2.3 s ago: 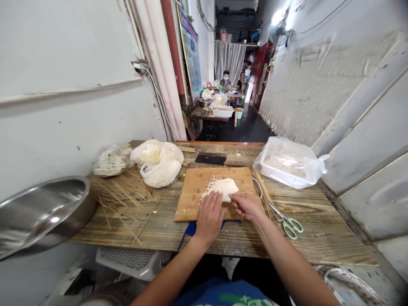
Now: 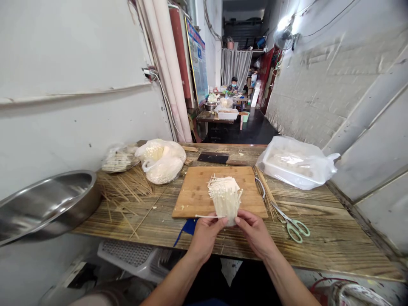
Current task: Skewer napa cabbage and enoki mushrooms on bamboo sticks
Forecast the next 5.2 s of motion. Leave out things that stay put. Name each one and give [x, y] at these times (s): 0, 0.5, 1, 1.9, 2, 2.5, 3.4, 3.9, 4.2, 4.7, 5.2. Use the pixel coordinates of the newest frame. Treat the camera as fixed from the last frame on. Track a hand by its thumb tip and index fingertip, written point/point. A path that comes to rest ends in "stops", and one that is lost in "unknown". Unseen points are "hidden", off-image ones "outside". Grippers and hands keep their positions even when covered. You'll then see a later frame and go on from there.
fan-shaped enoki mushroom bunch: [226, 206] [215, 190] [216, 209] [200, 199] [200, 200] [206, 220] [210, 243] [211, 243] [210, 246] [220, 305] outside
bamboo skewer: hidden hidden hidden hidden hidden [278, 186] [245, 237] [246, 237] [252, 253] outside outside
left hand: [229, 220]/[230, 212] [207, 195]/[209, 196] [215, 212]/[227, 203] [195, 187]/[197, 183] [197, 188]/[198, 184] [208, 203]/[210, 199] [215, 228]/[220, 228] [216, 232]/[221, 231] [221, 246]/[226, 243] outside/[244, 294] outside
right hand: [235, 219]/[231, 213] [219, 191]/[220, 190] [223, 202]/[221, 210] [266, 185]/[270, 185] [267, 185]/[271, 185] [280, 191]/[276, 185] [279, 252]/[250, 237] [279, 253]/[251, 239] [286, 268]/[257, 249] outside/[262, 304] outside

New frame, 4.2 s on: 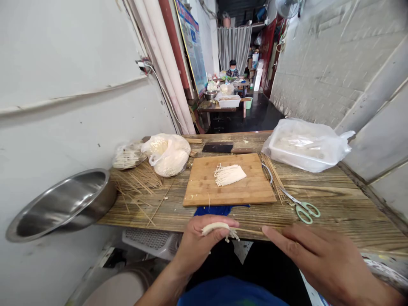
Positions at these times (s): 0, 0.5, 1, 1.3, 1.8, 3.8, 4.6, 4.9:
fan-shaped enoki mushroom bunch: [219, 229] [232, 279] [231, 288] [235, 296] [239, 297] [237, 273] [233, 205] [238, 173]
bamboo skewer: [261, 233] [273, 289] [269, 298] [269, 302] [265, 300] hidden [251, 189] [251, 202]
left hand: [230, 228]/[235, 226] [244, 283]/[255, 270] [244, 293]/[255, 280] [247, 302]/[258, 290] outside/[262, 284] [240, 282]/[243, 262] [237, 189]/[236, 186] [225, 183]/[228, 186]
right hand: [295, 245]/[266, 230] outside/[272, 278] outside/[269, 288] outside/[269, 293] outside/[268, 294] unknown

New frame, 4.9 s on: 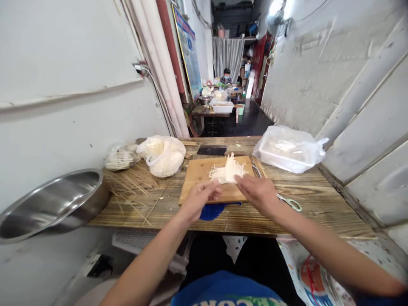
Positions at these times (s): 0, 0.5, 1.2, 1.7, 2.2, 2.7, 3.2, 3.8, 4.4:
fan-shaped enoki mushroom bunch: [232, 170] [228, 196] [235, 193] [233, 194] [234, 193] [229, 192] [232, 184] [240, 214] [328, 176]
flat enoki mushroom bunch: [218, 174] [218, 174] [218, 174] [218, 174] [218, 174] [218, 174] [218, 174] [218, 174] [226, 174]
bamboo skewer: [243, 195] [243, 212] [252, 211] [256, 209] [259, 208] [249, 210] [252, 190] [250, 209] [340, 191]
left hand: [221, 179]/[223, 182] [225, 211]/[226, 208] [233, 209]/[232, 205] [236, 208]/[235, 207] [237, 205]/[236, 203] [226, 196]/[226, 198] [217, 172]/[216, 168] [245, 211]/[244, 211] [218, 183]/[219, 179]
right hand: [239, 182]/[236, 181] [244, 214]/[241, 208] [238, 207]/[239, 212] [236, 207]/[236, 209] [238, 204]/[237, 207] [249, 215]/[249, 217] [252, 188]/[256, 202] [249, 210]/[250, 220] [336, 191]/[333, 192]

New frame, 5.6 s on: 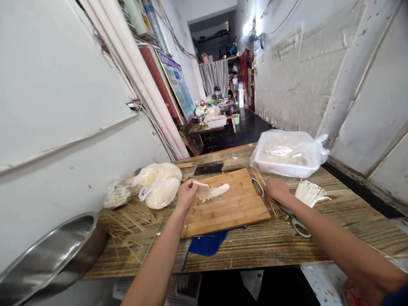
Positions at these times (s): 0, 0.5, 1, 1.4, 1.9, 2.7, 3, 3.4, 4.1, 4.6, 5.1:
flat enoki mushroom bunch: [203, 190] [193, 188] [193, 204] [197, 207] [215, 226] [213, 290] [211, 290] [193, 299] outside outside outside
bamboo skewer: hidden hidden hidden [279, 180] [299, 226] [269, 273] [267, 271] [277, 300] outside outside outside
left hand: [198, 186]/[201, 184] [184, 187]/[185, 180] [188, 195]/[191, 189] [195, 197]/[198, 193] [216, 213]/[216, 207] [228, 264]/[231, 254] [229, 265]/[234, 260] [225, 292]/[224, 282] outside/[225, 301] outside/[226, 300] outside/[229, 301]

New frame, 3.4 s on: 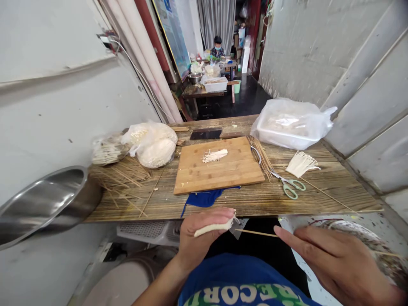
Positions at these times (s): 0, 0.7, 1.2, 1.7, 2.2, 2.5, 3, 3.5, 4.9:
flat enoki mushroom bunch: [215, 227] [215, 240] [216, 239] [217, 240] [223, 239] [226, 237] [231, 237] [232, 233] [241, 226]
bamboo skewer: [273, 235] [270, 247] [271, 244] [271, 244] [271, 242] [271, 239] [267, 236] [262, 232] [266, 225]
left hand: [228, 230]/[229, 222] [226, 240]/[229, 235] [228, 239]/[230, 234] [231, 240]/[233, 235] [237, 241]/[240, 236] [240, 239]/[243, 233] [243, 237]/[246, 230] [244, 233]/[247, 227] [240, 227]/[244, 219]
right hand: [305, 244]/[276, 231] [300, 259]/[272, 240] [303, 255]/[272, 237] [303, 257]/[272, 237] [305, 253]/[273, 237] [303, 250]/[272, 233] [295, 244]/[269, 233] [288, 241]/[264, 228] [290, 232]/[265, 220]

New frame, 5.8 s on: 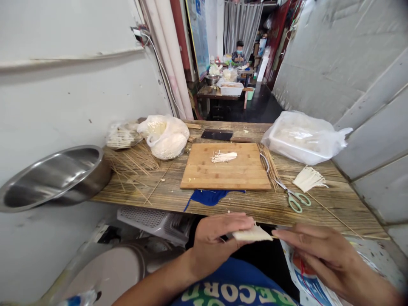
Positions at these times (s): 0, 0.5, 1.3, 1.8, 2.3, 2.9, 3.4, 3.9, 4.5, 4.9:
flat enoki mushroom bunch: [252, 234] [240, 251] [240, 280] [239, 283] [239, 286] [239, 283] [239, 272] [241, 262] [247, 276] [252, 265]
bamboo skewer: [275, 237] [261, 256] [262, 289] [262, 296] [262, 304] [261, 295] [262, 280] [267, 269] [273, 284] [280, 271]
left hand: [249, 241]/[255, 224] [235, 250]/[250, 237] [225, 294]/[239, 291] [220, 299]/[236, 295] [223, 299]/[240, 298] [226, 296]/[244, 296] [235, 286]/[245, 276] [244, 279]/[253, 257] [254, 298]/[273, 277] [252, 280]/[256, 245]
right hand: [297, 246]/[273, 231] [279, 266]/[260, 250] outside/[260, 285] unknown

